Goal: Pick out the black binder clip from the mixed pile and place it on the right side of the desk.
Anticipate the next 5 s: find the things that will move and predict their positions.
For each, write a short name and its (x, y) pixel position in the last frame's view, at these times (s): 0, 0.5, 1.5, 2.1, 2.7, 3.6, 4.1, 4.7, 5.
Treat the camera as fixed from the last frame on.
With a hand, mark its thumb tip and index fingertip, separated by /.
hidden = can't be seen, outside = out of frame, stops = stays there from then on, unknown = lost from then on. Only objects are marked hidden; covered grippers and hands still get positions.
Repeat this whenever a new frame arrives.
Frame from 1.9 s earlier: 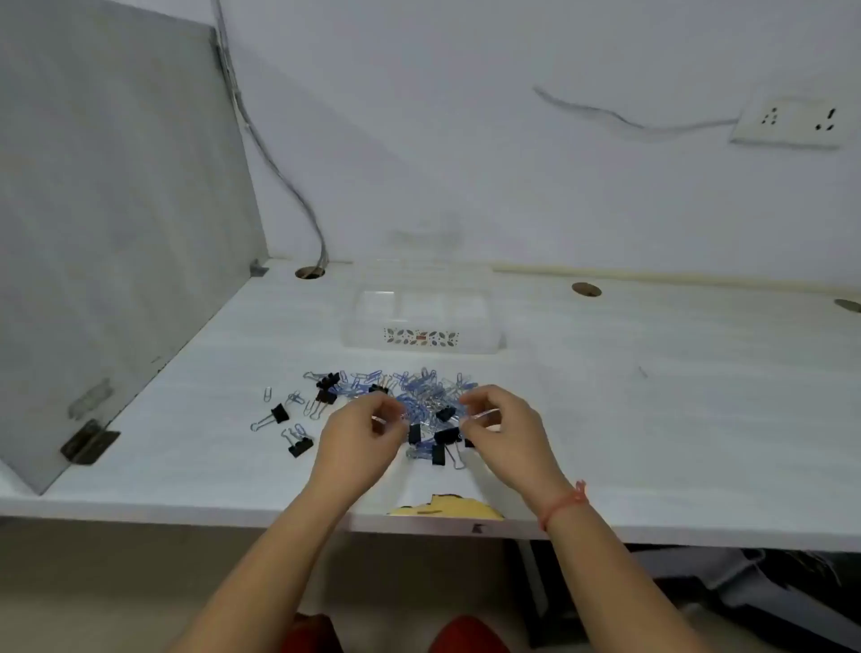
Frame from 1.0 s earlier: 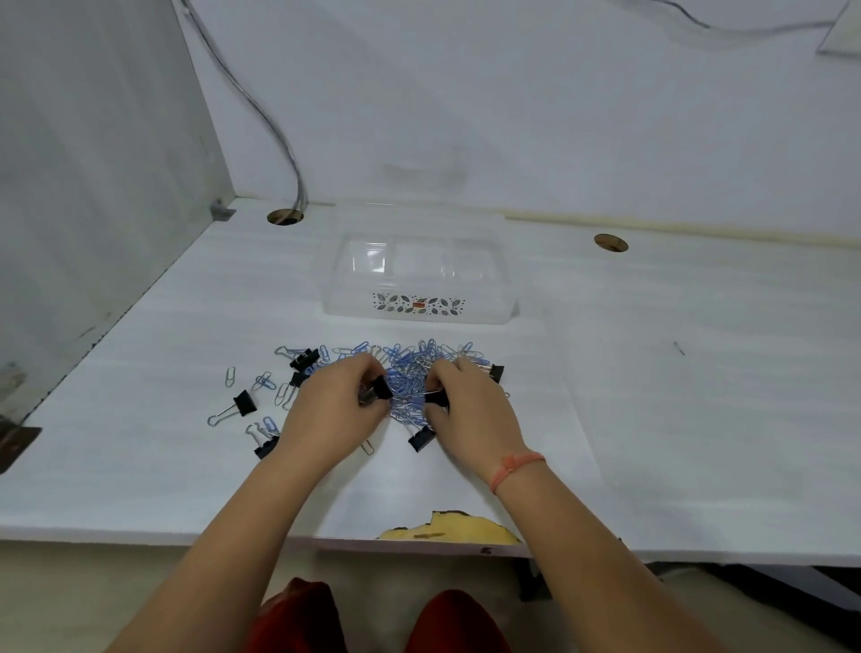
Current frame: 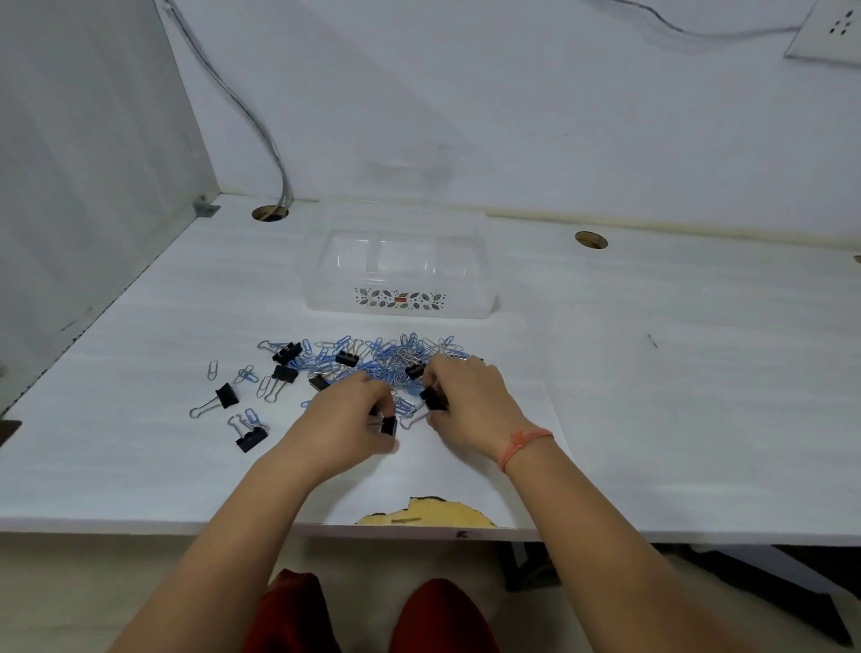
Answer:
bunch of black binder clips: (386, 424) (361, 374) (415, 379) (415, 375) (392, 354) (405, 371) (416, 381) (498, 414) (500, 429)
bunch of black binder clips: (433, 399) (489, 367) (507, 358) (489, 369) (478, 366) (493, 359) (514, 383) (530, 441) (522, 435)
left hand: (400, 440)/(393, 413) (368, 354)/(390, 361) (427, 376)/(416, 369) (432, 364)/(397, 377) (388, 350)/(386, 350) (407, 373)/(421, 354) (423, 359)/(452, 354) (508, 387)/(526, 381) (494, 377)/(522, 377)
right hand: (433, 403)/(425, 376) (484, 376)/(482, 348) (511, 343)/(493, 349) (483, 335)/(498, 363) (459, 364)/(471, 353) (461, 351)/(457, 361) (530, 333)/(500, 352) (581, 392)/(529, 385) (558, 399)/(536, 373)

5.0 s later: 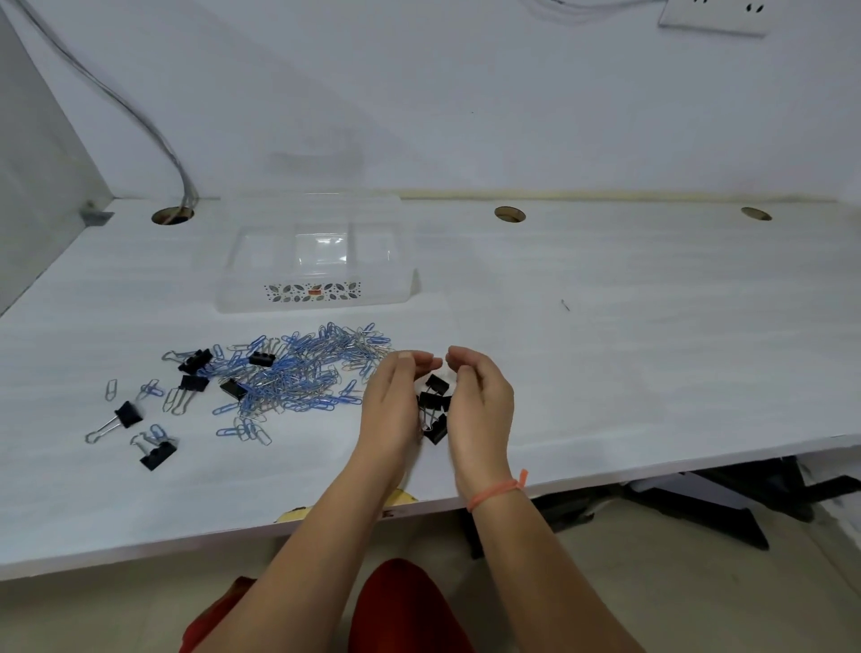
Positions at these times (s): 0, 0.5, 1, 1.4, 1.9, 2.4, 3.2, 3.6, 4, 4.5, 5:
bunch of black binder clips: (157, 455) (157, 455) (157, 447) (148, 435) (155, 447) (106, 419) (80, 388) (186, 358) (186, 355) (106, 356) outside
bunch of black binder clips: (195, 369) (195, 369) (226, 393) (221, 388) (214, 367) (189, 376) (246, 348) (264, 353) (263, 357) (273, 319) (60, 396)
left hand: (404, 358)/(432, 354) (280, 357)/(287, 354) (166, 449)/(158, 431) (145, 439)/(152, 419) (158, 458)/(177, 424) (49, 406)/(82, 395) (79, 378)/(111, 363) (186, 370)/(204, 335) (195, 368)/(201, 343) (110, 311)/(141, 326) outside
right hand: (468, 371)/(446, 348) (343, 360)/(329, 344) (235, 396)/(214, 386) (212, 391)/(205, 380) (223, 355)/(195, 353) (163, 379)/(196, 367) (243, 333)/(211, 341) (253, 352)/(258, 340) (259, 350)/(258, 342) (264, 286)/(240, 314) (63, 356)/(15, 381)

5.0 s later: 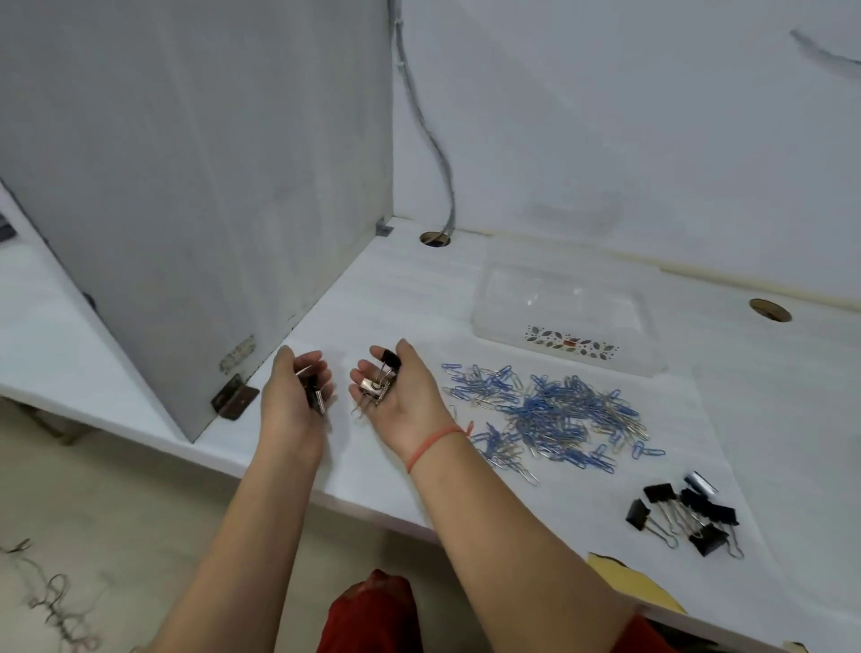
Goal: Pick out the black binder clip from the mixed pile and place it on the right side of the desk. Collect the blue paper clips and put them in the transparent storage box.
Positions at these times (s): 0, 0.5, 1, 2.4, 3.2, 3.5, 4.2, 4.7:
bunch of black binder clips: (313, 392) (331, 398) (346, 393) stops
bunch of black binder clips: (382, 374) (354, 377) stops
bunch of blue paper clips: (554, 413) (554, 413) (554, 413) (564, 417) (540, 412) (529, 412) (535, 423) (528, 405)
left hand: (292, 350)/(323, 358) (286, 339)/(333, 340) (362, 355)/(374, 344) (483, 382)/(492, 367) (505, 368)/(516, 364) (490, 362)/(503, 356) (506, 482)/(489, 376) (510, 423)/(522, 390)
right hand: (394, 344)/(368, 355) (365, 347)/(348, 353) (407, 383)/(400, 388) (609, 425)/(588, 416) (563, 377)/(551, 365) (552, 367)/(537, 358) (555, 486)/(551, 395) (533, 419)/(529, 401)

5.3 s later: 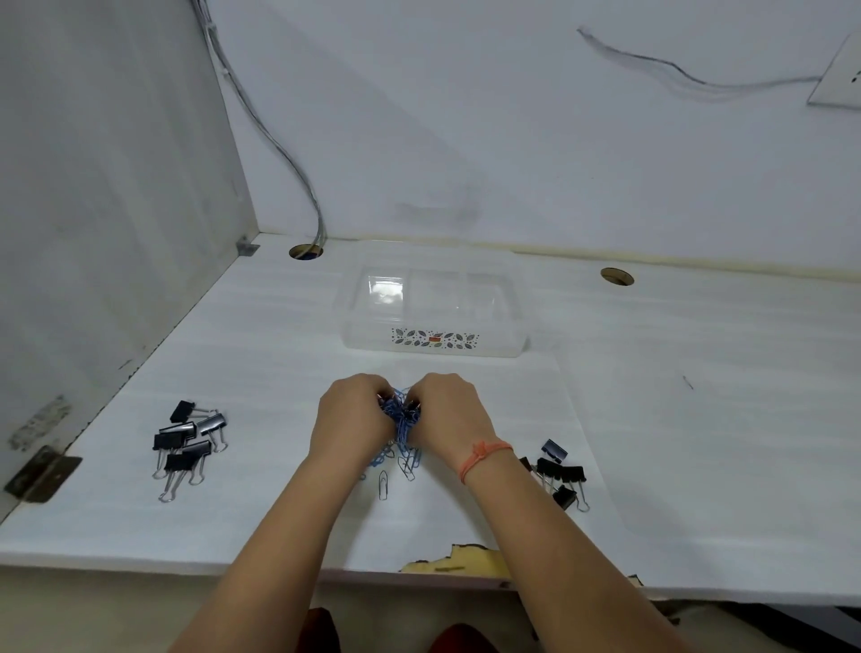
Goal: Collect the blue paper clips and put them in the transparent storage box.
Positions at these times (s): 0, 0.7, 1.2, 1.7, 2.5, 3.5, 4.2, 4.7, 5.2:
bunch of blue paper clips: (400, 411) (442, 252) (431, 307) stops
bunch of blue paper clips: hidden (390, 434) (390, 434) (390, 434) (392, 451) (394, 413) (414, 371) (443, 250) (434, 306)
left hand: (386, 419)/(399, 401) (425, 271)/(436, 259) (417, 271)/(425, 274) (383, 365)/(392, 358) (359, 515)/(351, 426) (385, 435)/(393, 413) (409, 396)/(412, 375) (435, 271)/(439, 252) (426, 275)/(434, 278)
right hand: (416, 421)/(412, 422) (452, 274)/(450, 267) (445, 276)/(447, 285) (422, 388)/(412, 373) (429, 438)/(427, 384) (403, 419)/(398, 412) (421, 383)/(417, 373) (447, 261)/(449, 254) (447, 281)/(447, 288)

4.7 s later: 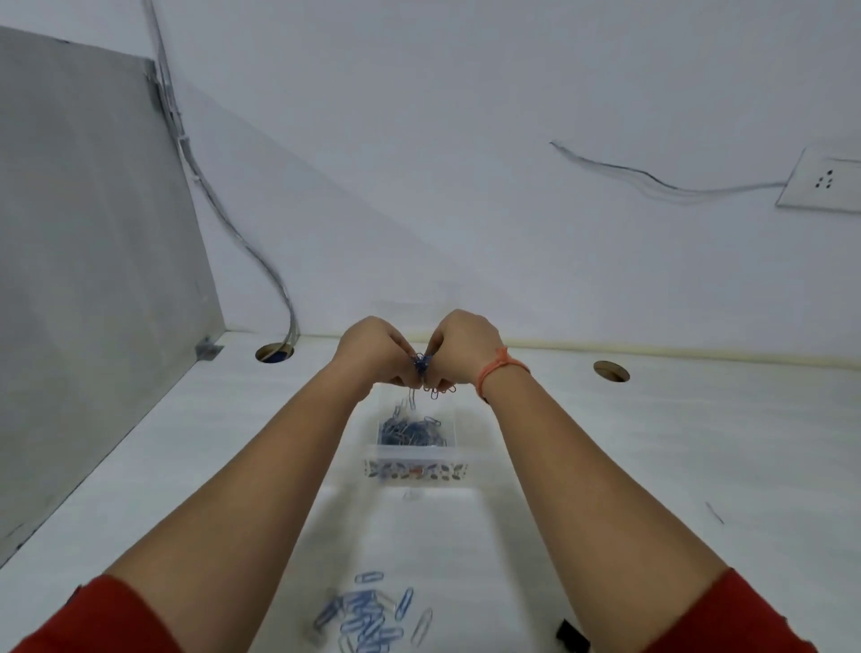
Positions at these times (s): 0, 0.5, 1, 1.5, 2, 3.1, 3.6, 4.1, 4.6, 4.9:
bunch of blue paper clips: (422, 366) (414, 426) hidden hidden hidden hidden hidden hidden hidden hidden
small bunch of blue paper clips: (366, 619) (366, 619) (366, 619) (366, 619) (364, 613) (347, 598) (391, 573) (417, 581) (421, 585) (432, 565)
left hand: (414, 395)/(418, 374) (405, 392)/(415, 393) (359, 518)/(372, 505) outside/(323, 585) outside/(333, 591) (330, 611)/(338, 616) (336, 592)/(334, 582) (357, 576)/(338, 594) (373, 619)/(375, 608) (375, 592)/(372, 603)
right hand: (427, 381)/(430, 371) (428, 397)/(429, 403) (419, 529)/(402, 514) (437, 608)/(415, 557) outside/(388, 565) (389, 607)/(364, 584) (389, 588)/(377, 585) (397, 538)/(399, 574) (403, 554)/(398, 590) (420, 541)/(412, 553)

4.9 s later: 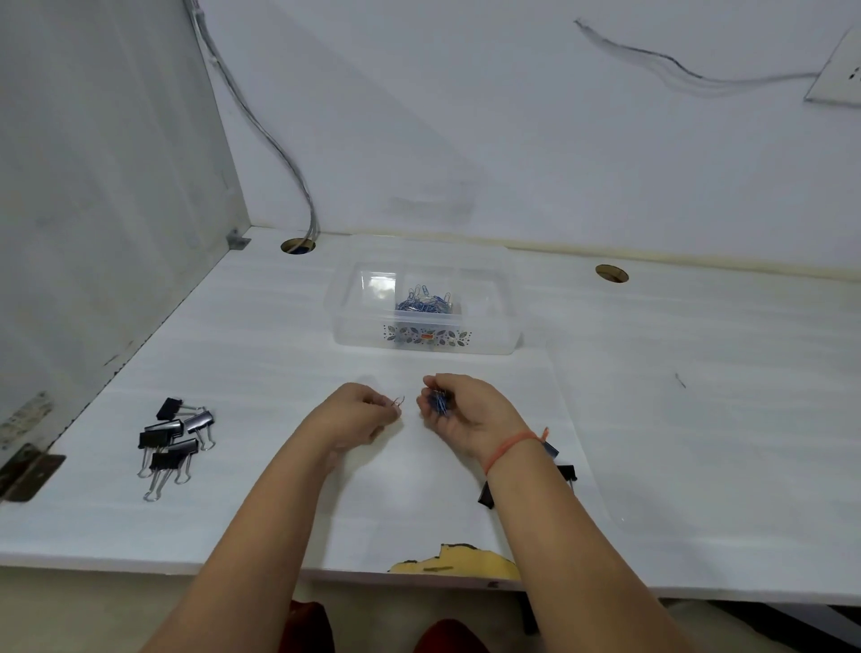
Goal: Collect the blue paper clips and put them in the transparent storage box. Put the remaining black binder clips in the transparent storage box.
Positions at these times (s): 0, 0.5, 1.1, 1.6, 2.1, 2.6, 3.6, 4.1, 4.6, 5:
bunch of black binder clips: (486, 495) (486, 495) (486, 495) (486, 495) (495, 457) (434, 414) (424, 415) (449, 404) (439, 407) (416, 401)
bunch of black binder clips: (564, 470) (564, 470) (564, 470) (564, 470) (577, 488) (508, 449) (489, 452) (530, 434) (569, 426) (540, 428)
small bunch of blue paper clips: (439, 401) (461, 311) (429, 297) hidden hidden hidden hidden hidden hidden hidden
left hand: (393, 414)/(391, 418) (405, 318)/(420, 306) (418, 246)/(423, 271) (425, 277)/(432, 277) (523, 498)/(506, 436) (457, 448)/(441, 407) (440, 439)/(441, 414) (475, 450)/(464, 414) (471, 426)/(464, 409) (430, 388)/(443, 376)
right hand: (429, 382)/(423, 386) (457, 291)/(452, 286) (447, 246)/(450, 267) (476, 287)/(460, 283) (569, 495)/(558, 443) (503, 445)/(493, 425) (459, 446)/(470, 420) (514, 389)/(515, 425) (554, 359)/(546, 398) (518, 408)/(503, 374)

